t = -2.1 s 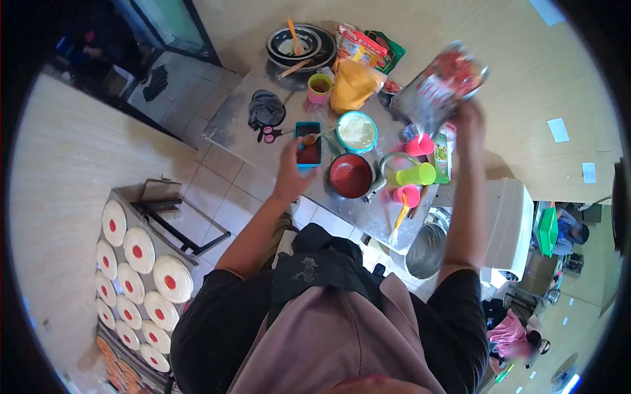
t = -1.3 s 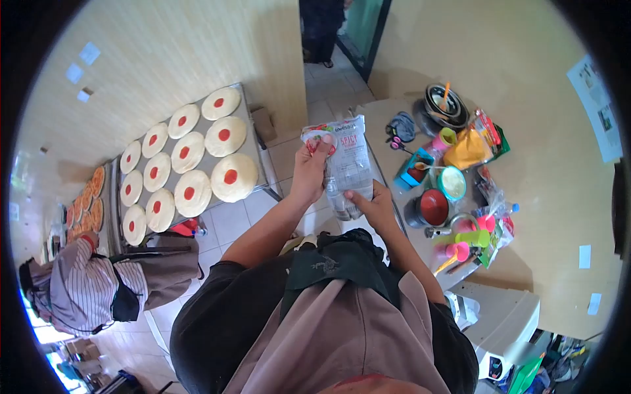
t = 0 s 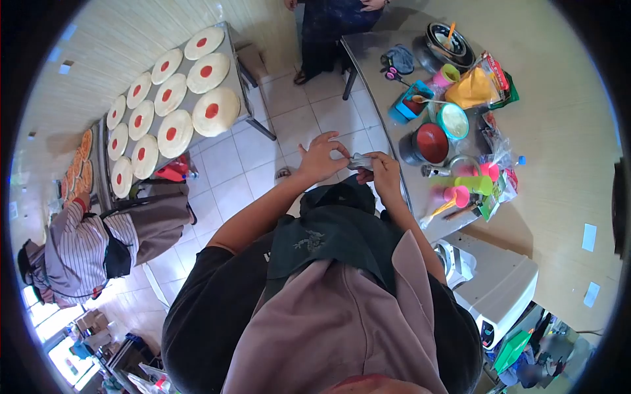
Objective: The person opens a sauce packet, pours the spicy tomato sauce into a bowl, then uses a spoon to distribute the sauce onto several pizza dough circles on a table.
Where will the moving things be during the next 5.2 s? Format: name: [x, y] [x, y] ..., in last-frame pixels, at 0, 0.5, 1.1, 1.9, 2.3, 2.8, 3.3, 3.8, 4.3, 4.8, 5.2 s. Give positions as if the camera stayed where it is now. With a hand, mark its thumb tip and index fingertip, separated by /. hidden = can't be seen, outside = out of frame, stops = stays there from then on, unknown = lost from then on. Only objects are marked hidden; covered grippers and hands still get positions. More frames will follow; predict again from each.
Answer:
spicy tomato sauce packet: [362, 164] [377, 187] [375, 195] [389, 200] [389, 188] [396, 135] [368, 136] [364, 139] [311, 86] [294, 56] [305, 42]
left hand: [347, 164]/[343, 157] [363, 186]/[360, 182] [369, 188]/[367, 184] [386, 193]/[385, 189] [386, 180]/[388, 175] [371, 163]/[376, 170] [368, 128]/[367, 116] [354, 118]/[358, 117] [308, 75]/[308, 70] [286, 44]/[288, 44] [291, 32]/[295, 32]
right hand: [375, 159]/[363, 157] [394, 182]/[383, 182] [381, 196]/[380, 189] [397, 204]/[401, 201] [396, 189]/[404, 185] [406, 136]/[405, 139] [409, 144]/[410, 131] [395, 127]/[393, 123] [316, 71]/[323, 67] [313, 60]/[326, 60] [327, 47]/[343, 49]

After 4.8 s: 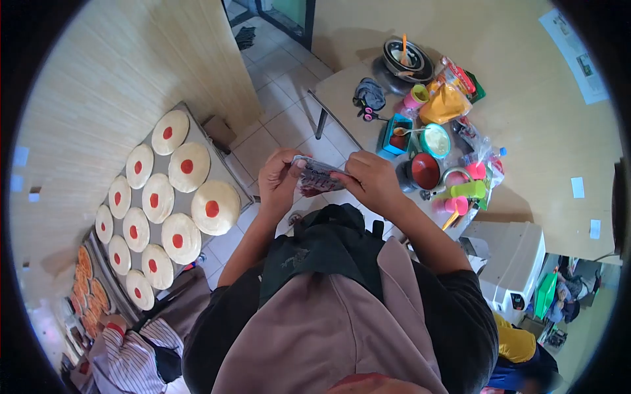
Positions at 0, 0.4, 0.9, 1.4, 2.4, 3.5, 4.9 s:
spicy tomato sauce packet: [317, 176] [325, 159] [358, 131] [352, 129] [313, 100] [333, 98] [384, 103]
pink and black scissors: [373, 116] [373, 116] [373, 116] [363, 112] [366, 134] [362, 121] [444, 133]
left hand: [302, 162]/[304, 160] [302, 145]/[305, 143] [367, 168]/[368, 149] [376, 147]/[375, 137] [337, 122]/[328, 107] [348, 119]/[341, 105] [383, 127]/[382, 111]
right hand: [339, 177]/[351, 174] [351, 163]/[368, 164] [367, 107]/[385, 107] [363, 98]/[365, 99] [366, 123]/[375, 123] [363, 110]/[373, 121] [447, 137]/[443, 124]

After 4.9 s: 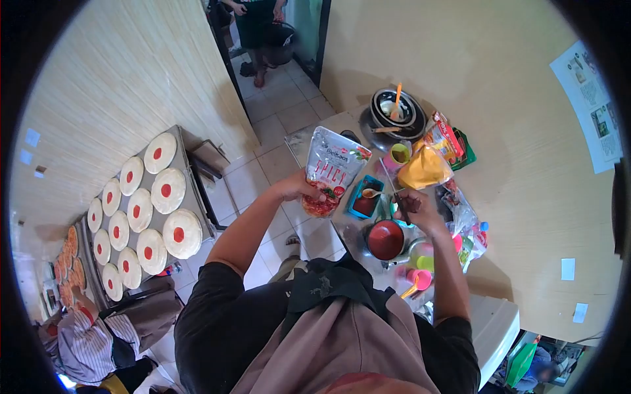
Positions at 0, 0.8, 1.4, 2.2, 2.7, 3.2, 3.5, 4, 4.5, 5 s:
spicy tomato sauce packet: [331, 170] [341, 175] [348, 178] [371, 199] [393, 217] [401, 227] [383, 196] [372, 174] [363, 174] [329, 194]
pink and black scissors: [404, 206] [398, 193] [399, 195] [422, 219] [435, 232] [438, 235] [411, 192] [389, 159] [384, 154] [361, 156]
left hand: [321, 199]/[330, 178] [326, 207]/[340, 185] [329, 208]/[345, 189] [354, 229]/[371, 204] [373, 246]/[387, 222] [384, 255]/[396, 236] [374, 223]/[382, 206] [367, 193]/[371, 176] [358, 192]/[361, 175] [332, 208]/[332, 196]
right hand: [394, 217]/[395, 200] [395, 212]/[395, 192] [399, 210]/[401, 191] [427, 233]/[425, 220] [436, 250]/[441, 237] [439, 251]/[445, 218] [416, 204]/[417, 185] [398, 169]/[398, 154] [387, 162]/[387, 154] [357, 162]/[366, 164]

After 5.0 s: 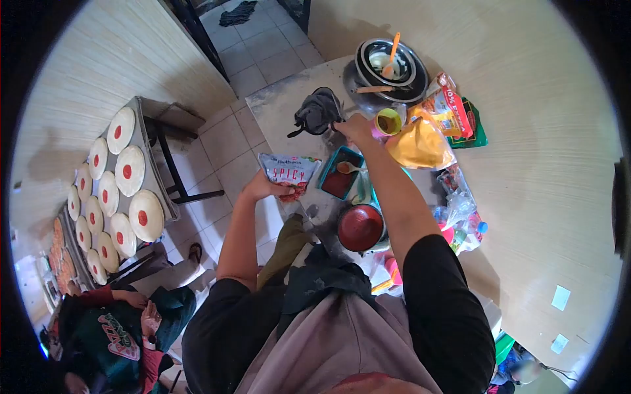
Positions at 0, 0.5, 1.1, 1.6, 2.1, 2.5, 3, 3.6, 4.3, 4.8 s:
spicy tomato sauce packet: [289, 174] [318, 210] [359, 259] [363, 262] [370, 259] [373, 262] [374, 260] [372, 258] [367, 254] [370, 252]
left hand: [291, 193]/[293, 177] [318, 230]/[321, 209] [360, 273]/[366, 261] [366, 262]/[374, 260] [369, 263]/[376, 261] [370, 265]/[375, 261] [372, 270]/[376, 260] [370, 250]/[379, 251] [368, 241]/[373, 239] [370, 241]/[374, 236]
right hand: [331, 129]/[344, 130] [337, 129]/[341, 128] [399, 255]/[399, 251] [372, 288]/[381, 264] [389, 274]/[384, 262] [381, 276]/[383, 263] [397, 275]/[393, 264] [379, 272]/[376, 270] [371, 283]/[373, 263] [377, 277]/[375, 263]

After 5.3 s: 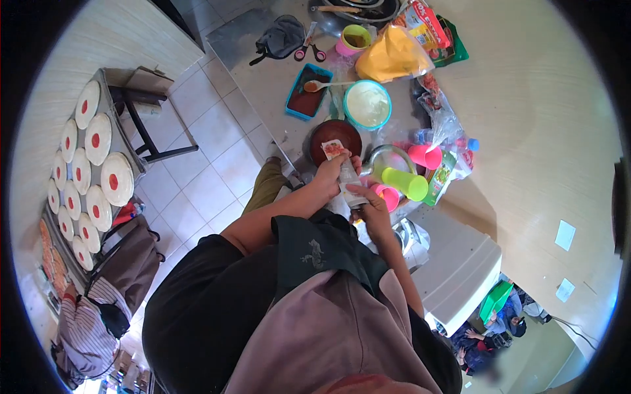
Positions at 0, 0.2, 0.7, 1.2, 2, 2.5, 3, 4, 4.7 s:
spicy tomato sauce packet: [345, 173] [344, 173] [343, 176] [338, 168] [336, 183] [340, 181] [335, 184] [335, 178] [329, 174]
left hand: [345, 150]/[349, 154] [345, 150]/[349, 150] [348, 153]/[354, 154] [338, 201]/[334, 204] [340, 211]/[334, 216] [341, 210]/[337, 213] [334, 203]/[343, 200] [330, 201]/[333, 207] [320, 201]/[322, 210]
right hand: [360, 207]/[349, 188] [365, 195]/[362, 196] [350, 198]/[345, 202] [338, 194]/[333, 192] [336, 168]/[335, 169] [334, 161]/[331, 162] [337, 162]/[330, 164] [324, 164]/[328, 173] [319, 200]/[317, 198]

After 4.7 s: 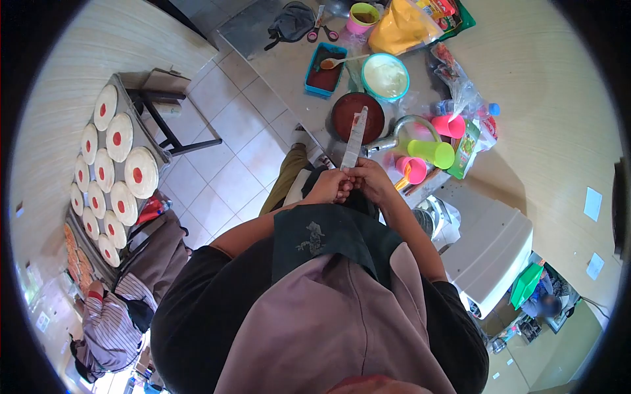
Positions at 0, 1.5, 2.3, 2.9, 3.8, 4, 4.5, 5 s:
spicy tomato sauce packet: [354, 143] [354, 139] [357, 143] [364, 144] [380, 105] [370, 125] [372, 120] [373, 128]
left hand: [347, 170]/[350, 180] [352, 157]/[356, 163] [360, 164]/[362, 167] [372, 166]/[374, 171] [361, 174]/[364, 172] [346, 170]/[350, 167] [349, 132]/[333, 122] [336, 137]/[328, 127]
right hand: [346, 169]/[344, 168] [350, 149]/[353, 151] [355, 126]/[356, 128] [365, 130]/[357, 124] [377, 103]/[382, 111] [370, 120]/[378, 123] [373, 122]/[380, 124] [377, 124]/[380, 125]

